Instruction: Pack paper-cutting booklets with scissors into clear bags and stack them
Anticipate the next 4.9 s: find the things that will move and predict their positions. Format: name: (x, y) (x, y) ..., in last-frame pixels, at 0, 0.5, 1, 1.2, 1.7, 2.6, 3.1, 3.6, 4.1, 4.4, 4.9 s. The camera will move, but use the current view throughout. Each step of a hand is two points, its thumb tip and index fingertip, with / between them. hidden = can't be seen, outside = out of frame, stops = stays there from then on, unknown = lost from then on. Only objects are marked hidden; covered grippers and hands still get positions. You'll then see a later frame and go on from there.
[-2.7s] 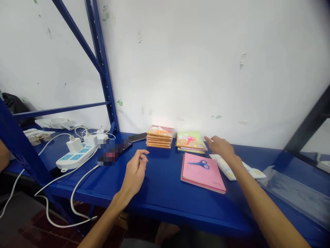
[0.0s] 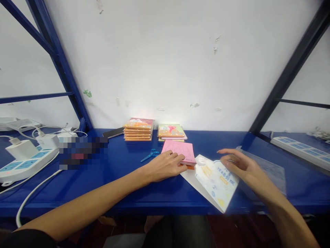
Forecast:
pink paper booklet: (179, 152) (181, 153) (180, 154) (180, 153) (187, 156) (185, 149) (186, 149) (184, 146) (179, 143) (176, 140) (176, 139)
white illustrated cover sleeve: (214, 182) (205, 171) (204, 177) (201, 175) (199, 167) (197, 160) (197, 159) (196, 156) (192, 152) (187, 148) (188, 147)
clear plastic bag: (266, 171) (266, 171) (266, 171) (266, 171) (266, 171) (266, 171) (266, 171) (237, 163) (216, 158) (219, 158) (219, 158)
left hand: (180, 165)/(182, 167) (180, 162)/(183, 159) (172, 152)/(171, 143) (172, 151)/(172, 144) (178, 156)/(182, 149) (181, 153)/(179, 141) (184, 157)/(183, 150) (186, 159)/(183, 150) (180, 153)/(178, 144) (178, 150)/(175, 141) (177, 149)/(176, 140)
right hand: (224, 161)/(219, 154) (210, 144)/(208, 144) unknown

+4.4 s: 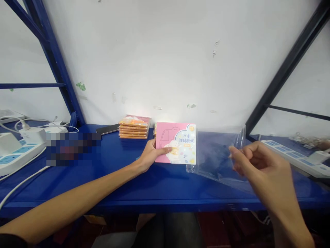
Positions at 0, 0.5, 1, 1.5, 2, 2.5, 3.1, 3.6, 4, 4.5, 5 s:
pink paper booklet: (172, 139) (172, 139) (174, 142) (173, 144) (175, 146) (175, 143) (176, 147) (176, 147) (176, 147) (188, 132) (193, 154)
white illustrated cover sleeve: (183, 147) (184, 146) (186, 150) (186, 153) (187, 156) (186, 151) (189, 156) (189, 157) (192, 148) (185, 131) (187, 165)
clear plastic bag: (218, 156) (219, 156) (222, 157) (221, 157) (220, 156) (213, 153) (211, 159) (210, 158) (205, 151) (191, 142) (192, 158)
left hand: (174, 149)/(171, 140) (173, 148)/(172, 139) (175, 152)/(176, 144) (175, 154)/(176, 146) (175, 155)/(175, 147) (176, 153)/(174, 145) (178, 155)/(175, 143) (178, 153)/(176, 144) (172, 146)/(173, 143) (172, 146)/(164, 122) (174, 147)/(176, 145)
right hand: (229, 150)/(248, 163) (232, 147)/(252, 162) (239, 145)/(258, 162) (240, 146)/(259, 162) (235, 147)/(247, 139) (216, 160)/(215, 157) (216, 153)/(219, 144) (216, 150)/(219, 144) (206, 153)/(209, 141) (206, 148)/(202, 146) (202, 151)/(199, 147)

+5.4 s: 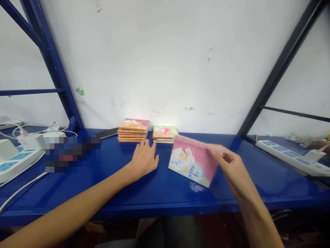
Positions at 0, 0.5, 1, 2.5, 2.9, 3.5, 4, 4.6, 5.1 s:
pink paper booklet: (196, 156) (196, 155) (197, 156) (197, 158) (197, 158) (194, 158) (186, 170) (186, 174) (187, 175)
blue scissors: (151, 153) (170, 140) (196, 121) (198, 144) (194, 155) (190, 172) (184, 184) stops
white illustrated cover sleeve: (189, 167) (188, 167) (190, 165) (189, 168) (189, 167) (187, 168) (180, 181) (180, 185) (180, 185)
clear plastic bag: (193, 161) (193, 160) (194, 160) (193, 162) (193, 161) (192, 161) (184, 175) (184, 179) (184, 180)
left hand: (159, 152)/(155, 150) (153, 151)/(160, 149) (194, 117)/(199, 123) (191, 139)/(200, 142) (193, 141)/(198, 144) (185, 145)/(189, 146) (173, 155)/(178, 157) (179, 160)/(179, 154) (178, 160)/(181, 159)
right hand: (208, 148)/(203, 146) (210, 145)/(203, 145) (209, 140)/(199, 143) (210, 139)/(197, 143) (211, 140)/(197, 145) (204, 148)/(203, 141) (195, 158)/(191, 158) (198, 161)/(193, 160) (199, 161)/(193, 159)

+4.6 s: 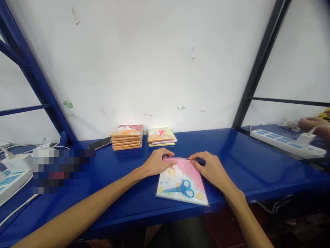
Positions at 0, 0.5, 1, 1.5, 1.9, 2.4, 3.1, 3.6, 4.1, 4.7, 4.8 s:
left hand: (175, 161)/(174, 156) (175, 162)/(177, 160) (174, 162)/(181, 165) (178, 161)/(182, 164) (178, 163)/(182, 165) (178, 166)/(183, 164) (181, 172)/(186, 165) (178, 171)/(184, 164) (177, 166)/(181, 165) (175, 171)/(182, 166) (175, 168)/(179, 166)
right hand: (194, 160)/(189, 160) (195, 160)/(189, 158) (196, 162)/(189, 163) (200, 162)/(192, 165) (202, 161)/(192, 164) (201, 164)/(189, 164) (203, 166)/(187, 164) (202, 165)/(188, 165) stops

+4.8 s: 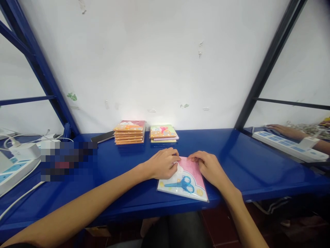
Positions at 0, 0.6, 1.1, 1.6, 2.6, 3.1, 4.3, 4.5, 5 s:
pink paper booklet: (185, 173) (185, 173) (185, 172) (185, 173) (164, 129) stops
blue scissors: (183, 184) (182, 184) (183, 186) (183, 188) (165, 131) stops
white illustrated cover sleeve: (180, 184) (179, 184) (180, 184) (180, 186) (163, 131) stops
clear plastic bag: (183, 178) (183, 177) (183, 178) (183, 179) (164, 130) stops
red paper booklet: (133, 125) (133, 125) (133, 125) (133, 125) (133, 125) (130, 129) (167, 163) (166, 167) (164, 172)
orange rabbit cover sleeve: (128, 127) (128, 127) (128, 127) (128, 127) (128, 127) (126, 133) (169, 178) (173, 180) (174, 183)
orange scissors: hidden hidden hidden hidden hidden hidden (166, 176) (171, 178) (173, 179)
clear plastic bag: hidden hidden hidden hidden (130, 127) (128, 130) (166, 171) (168, 175) (166, 180)
left hand: (176, 165)/(181, 163) (175, 157)/(175, 154) (173, 157)/(176, 157) (175, 155)/(175, 155) (136, 136)/(141, 129) (133, 139)/(140, 134) (158, 154)/(159, 155) (156, 152)/(157, 155) (156, 159)/(154, 161)
right hand: (201, 162)/(188, 162) (201, 157)/(193, 158) (192, 156)/(191, 158) (193, 156)/(191, 157) (178, 129)/(180, 131) (179, 133)/(176, 135) (172, 160)/(172, 168) (173, 156)/(173, 164) (179, 151)/(175, 155)

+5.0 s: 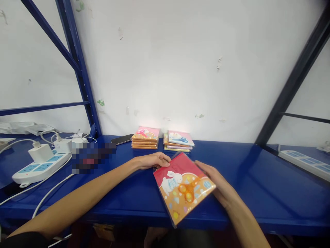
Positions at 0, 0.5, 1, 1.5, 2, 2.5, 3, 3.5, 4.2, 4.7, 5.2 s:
red paper booklet: (180, 180) (179, 157) (178, 157) (178, 158) (181, 165) (183, 164) (184, 165) (178, 164) (174, 164) stops
orange rabbit cover sleeve: (186, 194) (189, 162) (189, 162) (189, 162) (193, 171) (195, 169) (196, 169) (215, 164) (214, 169) (210, 168) (210, 168)
orange scissors: (189, 189) (192, 156) (190, 157) (191, 159) (195, 166) (198, 164) (199, 161) (217, 155) (207, 168) stops
clear plastic bag: (184, 188) (184, 160) (222, 161) (227, 168) stops
left hand: (172, 166)/(170, 168) (172, 156)/(170, 157) (173, 157)/(167, 156) (173, 158)/(170, 157) (176, 163)/(176, 165) (176, 164)/(178, 164) (175, 165)/(178, 166) (166, 160)/(166, 159) (164, 159)/(162, 161) (153, 143)/(156, 133) (145, 142)/(152, 139)
right hand: (195, 161)/(190, 164) (195, 163)/(192, 171) (237, 162)/(233, 162) (216, 158)/(214, 158) (192, 164)/(194, 163) (195, 162)/(198, 158) (196, 162)/(199, 157) (217, 154)/(220, 152) (223, 161)/(226, 161) (222, 162)/(222, 163) (218, 161)/(217, 161)

